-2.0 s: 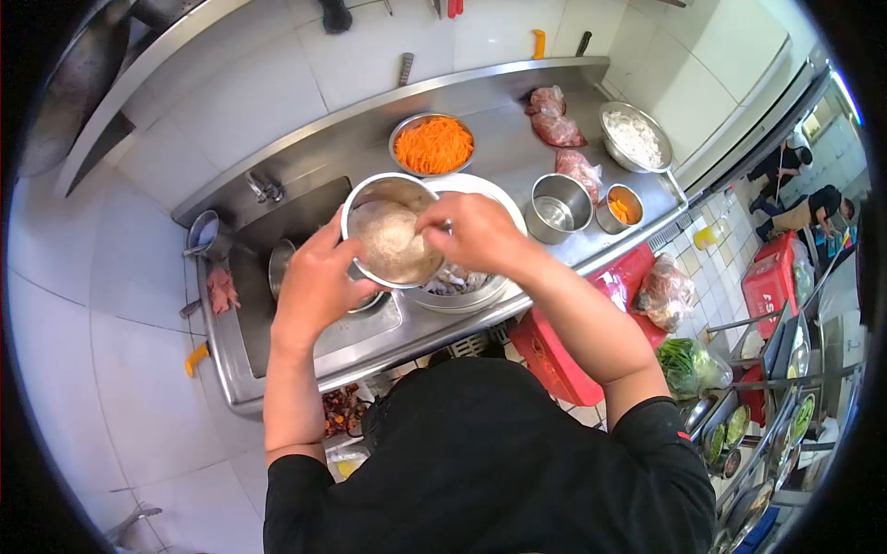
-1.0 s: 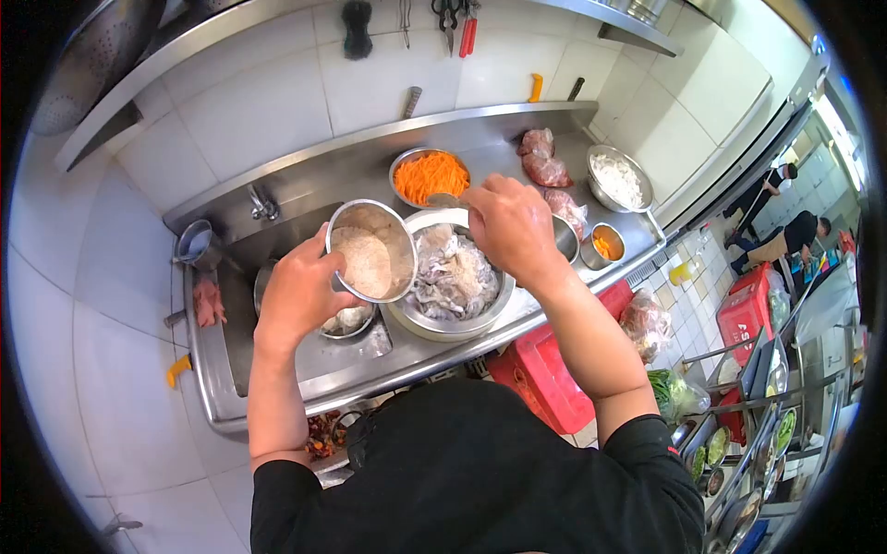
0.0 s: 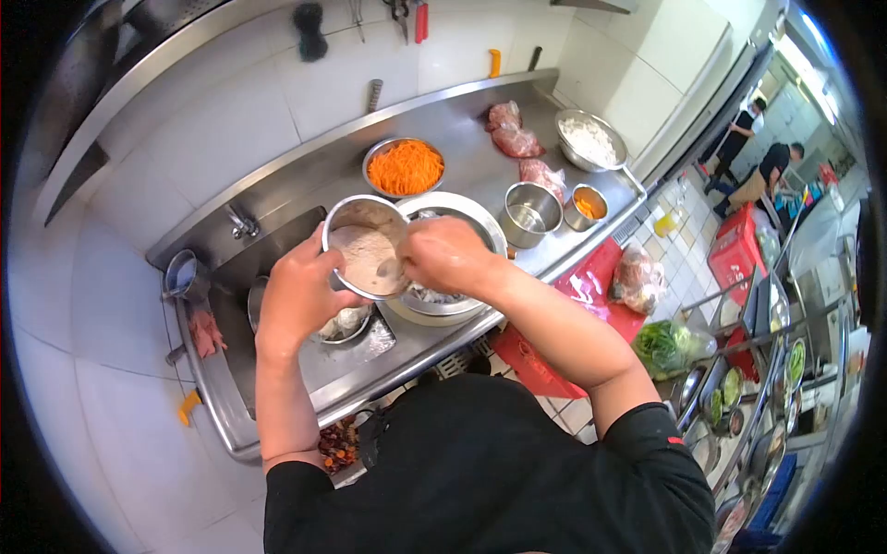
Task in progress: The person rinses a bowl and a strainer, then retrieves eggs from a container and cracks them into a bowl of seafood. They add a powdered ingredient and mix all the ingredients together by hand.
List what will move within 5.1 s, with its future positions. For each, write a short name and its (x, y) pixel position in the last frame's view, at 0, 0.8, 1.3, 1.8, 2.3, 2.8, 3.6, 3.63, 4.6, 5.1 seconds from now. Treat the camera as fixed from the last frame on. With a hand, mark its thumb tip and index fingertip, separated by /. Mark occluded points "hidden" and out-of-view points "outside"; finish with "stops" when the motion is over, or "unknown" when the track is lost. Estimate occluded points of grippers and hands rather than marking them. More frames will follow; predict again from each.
steel pot of seasoning powder: (369, 247) (443, 338) (687, 455) outside (730, 535) (771, 475) hidden hidden hidden hidden
metal spoon: (391, 263) (615, 418) (684, 459) outside hidden hidden hidden hidden hidden hidden
left hand: (359, 294)/(334, 267) (425, 376)/(410, 352) (651, 463)/(663, 449) (708, 468)/(730, 443) (676, 353)/(677, 345) (690, 323)/(692, 317) (697, 341)/(694, 341) (694, 346)/(692, 346) (690, 374)/(688, 374) (675, 344)/(669, 351)
right hand: (418, 255)/(418, 253) (488, 314)/(490, 312) (655, 486)/(673, 475) outside outside (756, 424)/(761, 425) (681, 390)/(676, 392) (679, 391)/(674, 394) (675, 405)/(670, 408) (675, 409)/(674, 417)

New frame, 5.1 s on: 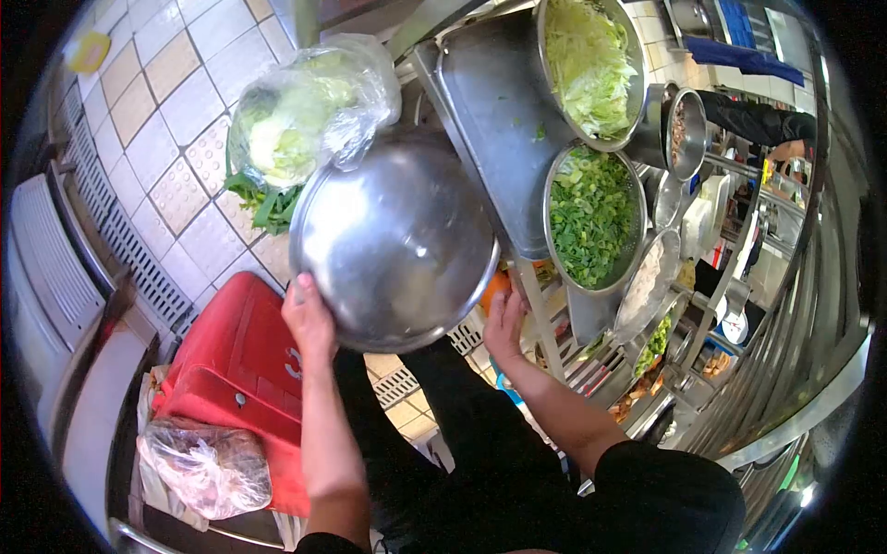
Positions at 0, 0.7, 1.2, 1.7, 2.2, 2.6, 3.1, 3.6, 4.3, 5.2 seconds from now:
large round steel lid: (395, 241) (323, 304) (331, 300) (331, 297) (330, 292) (326, 288) (325, 295) (403, 231) (427, 187) (457, 156)
white egg: hidden hidden hidden hidden hidden hidden (457, 198) (516, 339) (479, 348) (451, 438)
white egg: hidden hidden hidden hidden hidden hidden (449, 250) (524, 379) (498, 384) (475, 438)
white egg: hidden hidden hidden hidden hidden hidden (452, 224) (521, 361) (488, 370) (424, 444)
left hand: (302, 270)/(319, 276) (240, 343)/(255, 342) (236, 336)/(251, 325) (235, 335)/(251, 324) (230, 332)/(245, 319) (228, 323)/(243, 308) (222, 325)/(237, 312) (298, 232)/(319, 233) (358, 137)/(367, 143) (436, 461)/(425, 438)
right hand: (498, 290)/(512, 275) (422, 144)/(441, 140) (430, 143)/(449, 138) (427, 148)/(437, 141) (445, 152)/(469, 153) (430, 150)/(449, 137) (470, 197)/(455, 198) (520, 335)/(512, 333) (479, 347)/(472, 345) (419, 434)/(426, 436)

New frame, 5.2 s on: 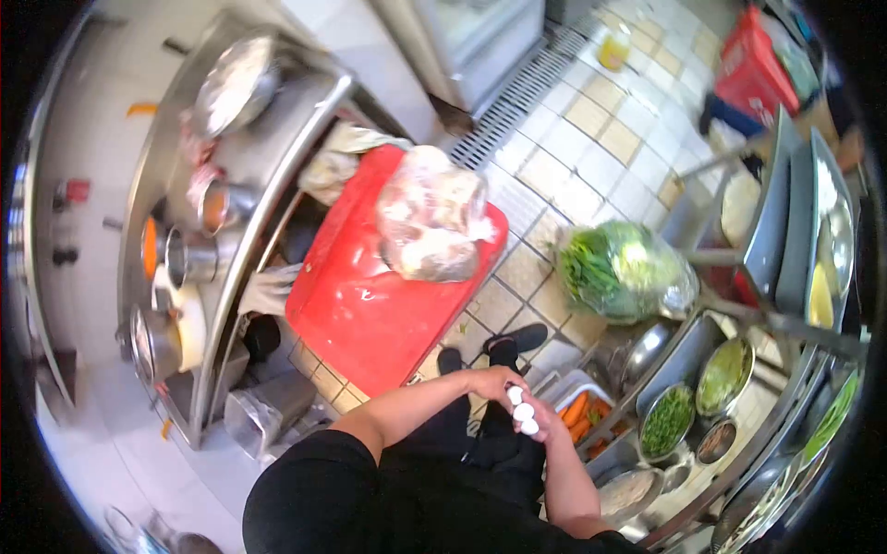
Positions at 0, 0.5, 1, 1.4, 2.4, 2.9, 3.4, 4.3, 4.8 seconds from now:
white egg: (523, 411) (436, 440) (180, 383) (137, 358) (117, 358) (113, 354) (109, 371) hidden hidden
white egg: (529, 427) (460, 450) (206, 395) (183, 387) (132, 365) (125, 356) (119, 348) (133, 347) (138, 342)
white egg: (516, 395) (339, 419) (208, 472) (153, 429) (119, 366) (116, 360) (115, 380) (149, 425) (125, 364)
left hand: (510, 406)/(527, 392) (332, 413)/(342, 409) (196, 460)/(205, 462) (146, 418)/(149, 414) (118, 365)/(112, 351) (116, 359)/(109, 346) (113, 376)/(108, 367) (146, 415)/(142, 412) (125, 362)/(117, 348)
right hand: (524, 388)/(512, 396) (437, 413)/(420, 430) (181, 389)/(176, 374) (140, 363)/(131, 351) (112, 356)/(119, 352) (110, 355)/(114, 349) (101, 343)/(106, 338) (128, 353)/(119, 346) (133, 351)/(128, 340)

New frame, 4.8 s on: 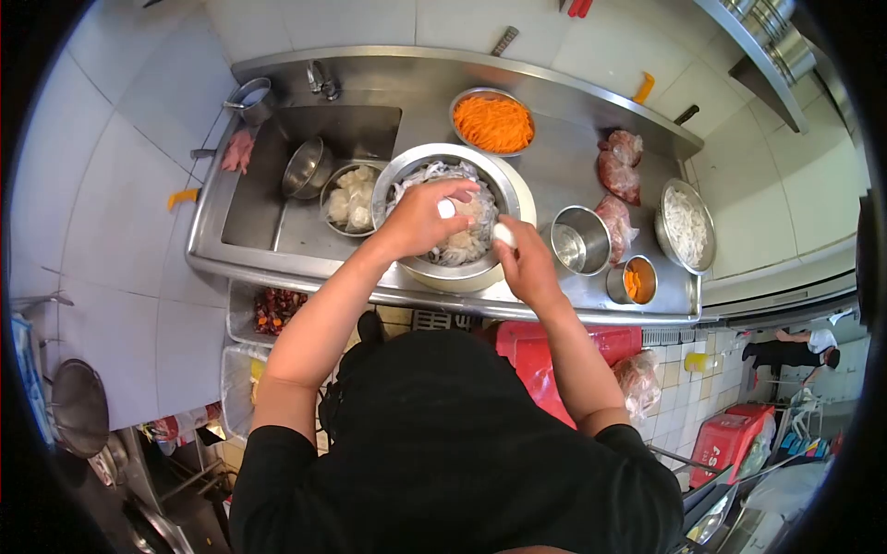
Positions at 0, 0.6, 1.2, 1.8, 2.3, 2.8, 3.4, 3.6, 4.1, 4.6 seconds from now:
white egg: (503, 234) (466, 194) (415, 164) (239, 322) hidden hidden hidden hidden hidden hidden
white egg: (446, 208) (445, 196) (388, 173) (203, 303) (430, 221) (505, 239) (497, 204) (485, 199) (476, 186) (481, 171)
left hand: (472, 221)/(475, 185) (463, 203)/(470, 177) (419, 185)/(412, 147) (212, 290)/(201, 284) (417, 196)/(436, 185) (411, 155)/(427, 150) (484, 209)/(492, 181) (480, 206)/(494, 180) (463, 185)/(485, 168) (464, 166)/(486, 149)
right hand: (499, 237)/(505, 215) (479, 181)/(464, 186) (465, 156)/(468, 137) (558, 207)/(557, 194) (438, 236)/(433, 198) (510, 247)/(513, 218) (504, 207)/(497, 192) (498, 193)/(483, 184) (484, 182)/(474, 171) (488, 170)/(479, 147)

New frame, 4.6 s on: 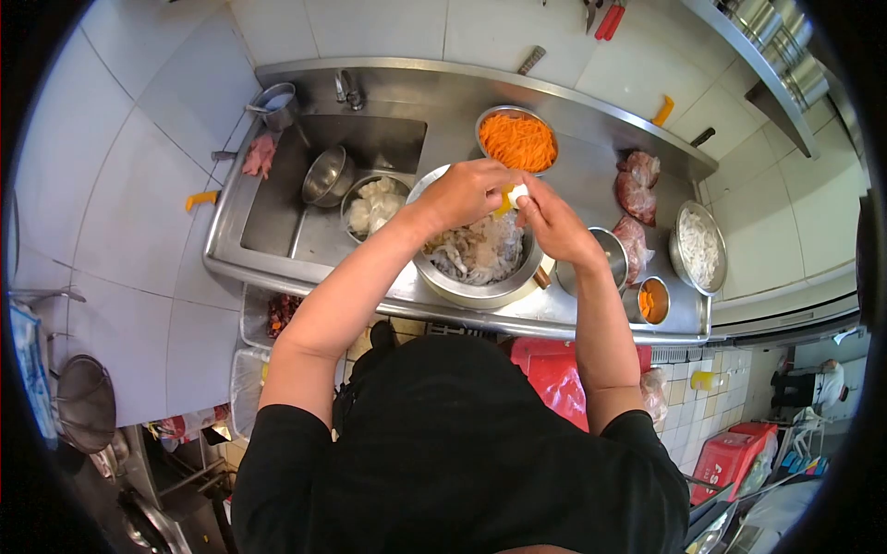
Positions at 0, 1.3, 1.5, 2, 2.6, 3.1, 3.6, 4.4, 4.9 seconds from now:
white egg: (516, 195) (236, 294) (243, 318) hidden hidden hidden hidden hidden hidden
left hand: (500, 189)/(521, 175) (243, 294)/(233, 284) (249, 313)/(241, 307) (255, 306)/(246, 305) (250, 335)/(252, 334) (253, 326)/(258, 327) (267, 328)/(272, 326) (277, 358)/(280, 359) (277, 351)/(280, 351)
right hand: (522, 195)/(514, 171) (483, 235)/(469, 204) (477, 223)/(463, 196) (445, 227)/(439, 212) (441, 229)/(443, 215) (486, 259)/(477, 218) (468, 227)/(479, 201) (458, 226)/(460, 211) (433, 217)/(444, 209)

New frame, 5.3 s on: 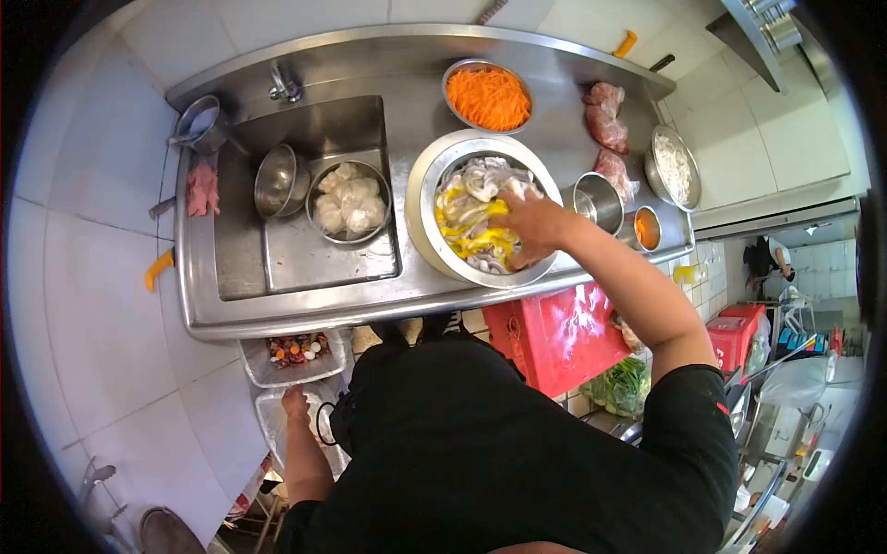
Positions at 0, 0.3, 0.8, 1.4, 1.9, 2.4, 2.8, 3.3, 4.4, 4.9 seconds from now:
left hand: (300, 381)/(301, 378) (307, 384)/(310, 381) (307, 387)/(309, 384) (313, 389)/(314, 388) (311, 378)/(312, 376) (305, 377)/(307, 375) (320, 384)/(320, 381) (308, 381)/(311, 381) (308, 374)/(309, 374) (322, 392)/(324, 395)
right hand: (509, 255)/(501, 231) (488, 220)/(486, 198) (496, 234)/(481, 214) (507, 238)/(489, 228) (498, 216)/(493, 203) (508, 208)/(502, 180) (455, 197)/(464, 176) (518, 252)/(500, 210) (531, 262)/(533, 234) (496, 218)/(492, 206)

